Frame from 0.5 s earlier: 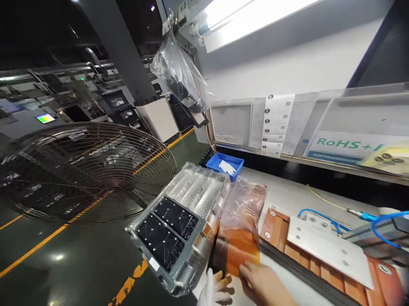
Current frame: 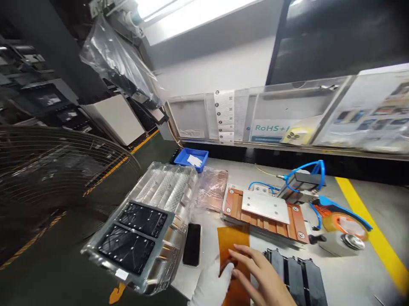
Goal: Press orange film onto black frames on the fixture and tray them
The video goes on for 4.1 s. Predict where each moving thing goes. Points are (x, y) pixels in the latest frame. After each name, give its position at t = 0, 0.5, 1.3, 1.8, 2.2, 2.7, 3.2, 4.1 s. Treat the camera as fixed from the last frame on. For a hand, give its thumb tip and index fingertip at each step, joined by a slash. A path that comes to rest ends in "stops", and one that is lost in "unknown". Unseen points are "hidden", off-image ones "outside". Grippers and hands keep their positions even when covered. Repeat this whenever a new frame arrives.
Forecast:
orange film backing sheet: (234, 259) (248, 269) (243, 272) (232, 256) (235, 232) stops
orange film strip: hidden hidden hidden (316, 248) (290, 260) (280, 219) (270, 199) (270, 199)
left hand: (231, 263)/(231, 255) (251, 277)/(254, 275) (222, 258)/(223, 256) (225, 237)/(227, 233) (264, 253)/(264, 260) (247, 215)/(243, 221) (245, 202)/(242, 202) unknown
right hand: (239, 271)/(230, 253) (255, 270)/(250, 268) unknown

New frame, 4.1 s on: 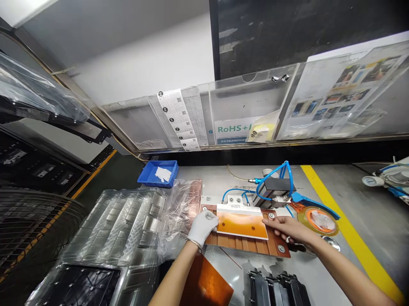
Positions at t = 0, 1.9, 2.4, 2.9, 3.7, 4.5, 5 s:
black plastic frame: hidden (247, 299) (243, 244) (244, 239) (243, 227) (244, 226) (243, 235)

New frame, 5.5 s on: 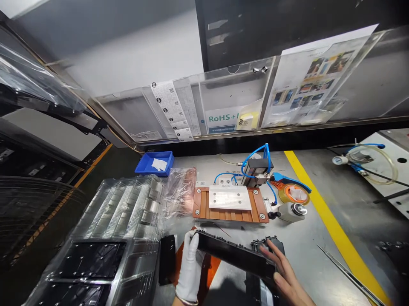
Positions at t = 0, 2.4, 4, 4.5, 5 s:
orange film backing sheet: (204, 269) (204, 269) (204, 269) (204, 269) (195, 274)
black plastic frame: (235, 254) (229, 260) (133, 209) (133, 204) (131, 210)
left hand: (202, 249)/(197, 235) (245, 281)/(244, 271) (127, 201)/(127, 196) (142, 217)/(144, 206) (189, 274)/(181, 254)
right hand: (276, 267)/(266, 243) (251, 269)/(244, 257) unknown

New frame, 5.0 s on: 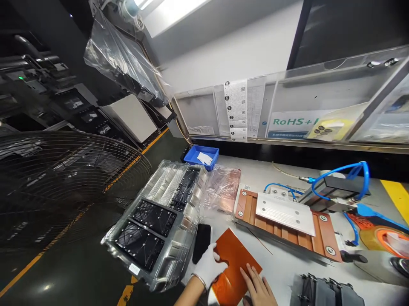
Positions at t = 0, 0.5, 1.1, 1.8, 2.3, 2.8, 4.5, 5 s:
orange film backing sheet: (234, 267) (234, 275) (255, 298) (258, 294) (250, 288) (230, 265) (235, 248) (235, 248)
orange film strip: hidden hidden hidden hidden (326, 268) (342, 273) (283, 213) (283, 212)
left hand: (223, 264)/(215, 244) (224, 264)/(221, 262) (255, 279)/(254, 280) (260, 287)/(255, 285) (223, 260)/(214, 271) (219, 245)/(218, 233) (258, 200)/(255, 203) (256, 200)/(254, 201)
right hand: (254, 297)/(240, 270) (249, 287)/(242, 267) (253, 274)/(247, 273) (260, 270)/(254, 277) (371, 260)/(358, 257) (351, 264)/(351, 260) (308, 215)/(318, 229) (305, 212)/(320, 227)

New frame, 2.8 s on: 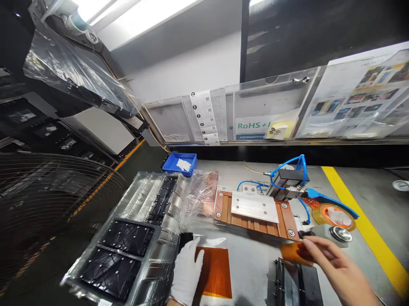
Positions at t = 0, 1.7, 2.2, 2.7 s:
orange film backing sheet: (212, 270) (215, 254) stops
orange film strip: (297, 252) (254, 208) stops
left hand: (201, 252)/(200, 239) (233, 200)/(230, 203) (232, 199)/(230, 201) (233, 197)/(231, 202)
right hand: (301, 244)/(303, 239) (273, 206)/(281, 218) (271, 204)/(283, 215) (287, 210)/(293, 218)

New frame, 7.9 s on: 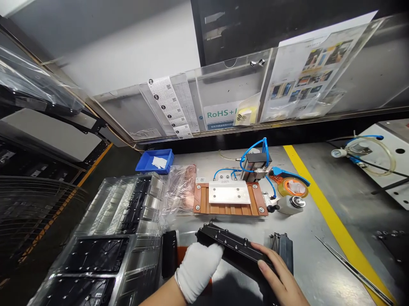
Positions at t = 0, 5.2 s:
orange film backing sheet: (183, 257) (198, 277)
black plastic frame: (235, 252) (114, 211)
left hand: (216, 250)/(227, 252) (182, 290)/(186, 284)
right hand: (261, 259)/(252, 245) (206, 292)/(200, 272)

